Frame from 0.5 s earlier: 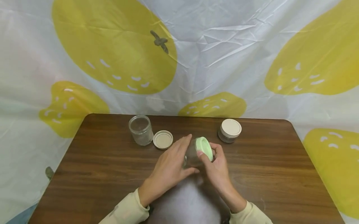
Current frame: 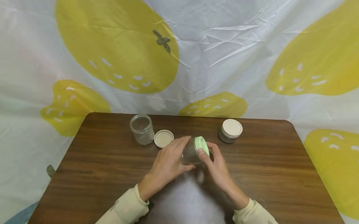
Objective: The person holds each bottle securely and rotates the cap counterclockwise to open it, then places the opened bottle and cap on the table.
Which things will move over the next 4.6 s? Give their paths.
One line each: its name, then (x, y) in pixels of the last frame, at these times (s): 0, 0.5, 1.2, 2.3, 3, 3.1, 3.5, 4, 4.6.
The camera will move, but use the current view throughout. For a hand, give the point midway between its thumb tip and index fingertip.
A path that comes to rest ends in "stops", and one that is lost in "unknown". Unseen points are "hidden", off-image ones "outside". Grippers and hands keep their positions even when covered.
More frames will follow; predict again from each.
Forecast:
clear glass jar: (192, 152) (192, 153) (192, 152) (191, 156) (191, 156) (191, 156) (191, 155) (192, 155) (190, 160)
light green lid: (203, 148) (201, 151) (202, 150) (201, 153) (201, 153) (201, 153) (201, 152) (202, 153) (199, 157)
left hand: (194, 150) (193, 150) (193, 150) (191, 154) (191, 155) (191, 155) (191, 154) (192, 155) (192, 159)
right hand: (202, 144) (203, 145) (201, 147) (199, 149) (199, 150) (199, 150) (199, 151) (200, 151) (198, 156)

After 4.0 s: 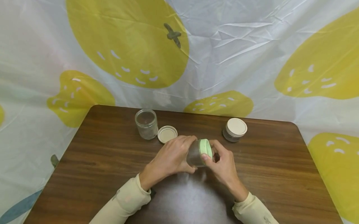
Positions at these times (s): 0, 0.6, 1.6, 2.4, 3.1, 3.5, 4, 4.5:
light green lid: (206, 151) (203, 155) (210, 151) (211, 150) (211, 150) (213, 150) (213, 153) (210, 153)
left hand: (196, 152) (196, 157) (202, 152) (203, 152) (203, 152) (204, 153) (206, 156) (202, 155)

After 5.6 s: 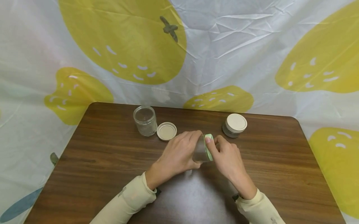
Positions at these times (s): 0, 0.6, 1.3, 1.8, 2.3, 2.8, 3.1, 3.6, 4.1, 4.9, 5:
right hand: (210, 142) (209, 143) (209, 145) (219, 144) (213, 146) (212, 144) (211, 143) (211, 142) (210, 143) (219, 144) (217, 147)

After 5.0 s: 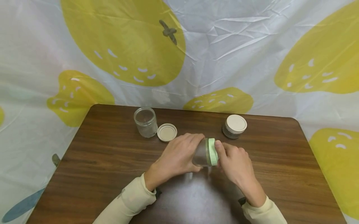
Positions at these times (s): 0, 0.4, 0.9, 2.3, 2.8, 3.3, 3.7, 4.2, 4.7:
clear glass jar: (200, 152) (199, 153) (199, 152) (196, 152) (196, 154) (196, 150) (195, 144) (196, 142) (194, 134)
left hand: (202, 150) (202, 151) (201, 150) (200, 151) (198, 152) (196, 149) (197, 143) (197, 140) (196, 134)
right hand: (217, 148) (210, 147) (209, 145) (207, 148) (209, 149) (214, 148) (215, 146) stops

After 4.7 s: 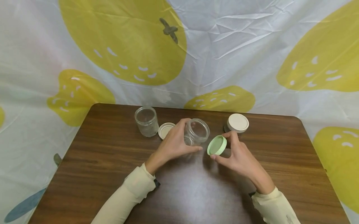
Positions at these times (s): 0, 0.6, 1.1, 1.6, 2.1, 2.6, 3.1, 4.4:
clear glass jar: (196, 133) (195, 127) (193, 125) (195, 126) (194, 125) (193, 124) stops
light green lid: (217, 146) (211, 140) (209, 140) (210, 138) (211, 135) stops
left hand: (198, 133) (198, 127) (197, 124) (197, 125) (196, 124) (195, 124) stops
right hand: (217, 144) (211, 139) (210, 139) (211, 136) (211, 133) (211, 132) (210, 130) (212, 137)

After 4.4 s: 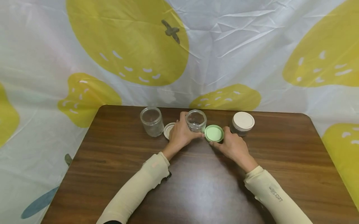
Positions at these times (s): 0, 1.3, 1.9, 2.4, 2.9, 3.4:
left hand: (198, 124) (224, 126) (232, 122) (234, 123) (237, 126) (239, 125)
right hand: (217, 136) (251, 119) (263, 115) (250, 116) (244, 119) (244, 121)

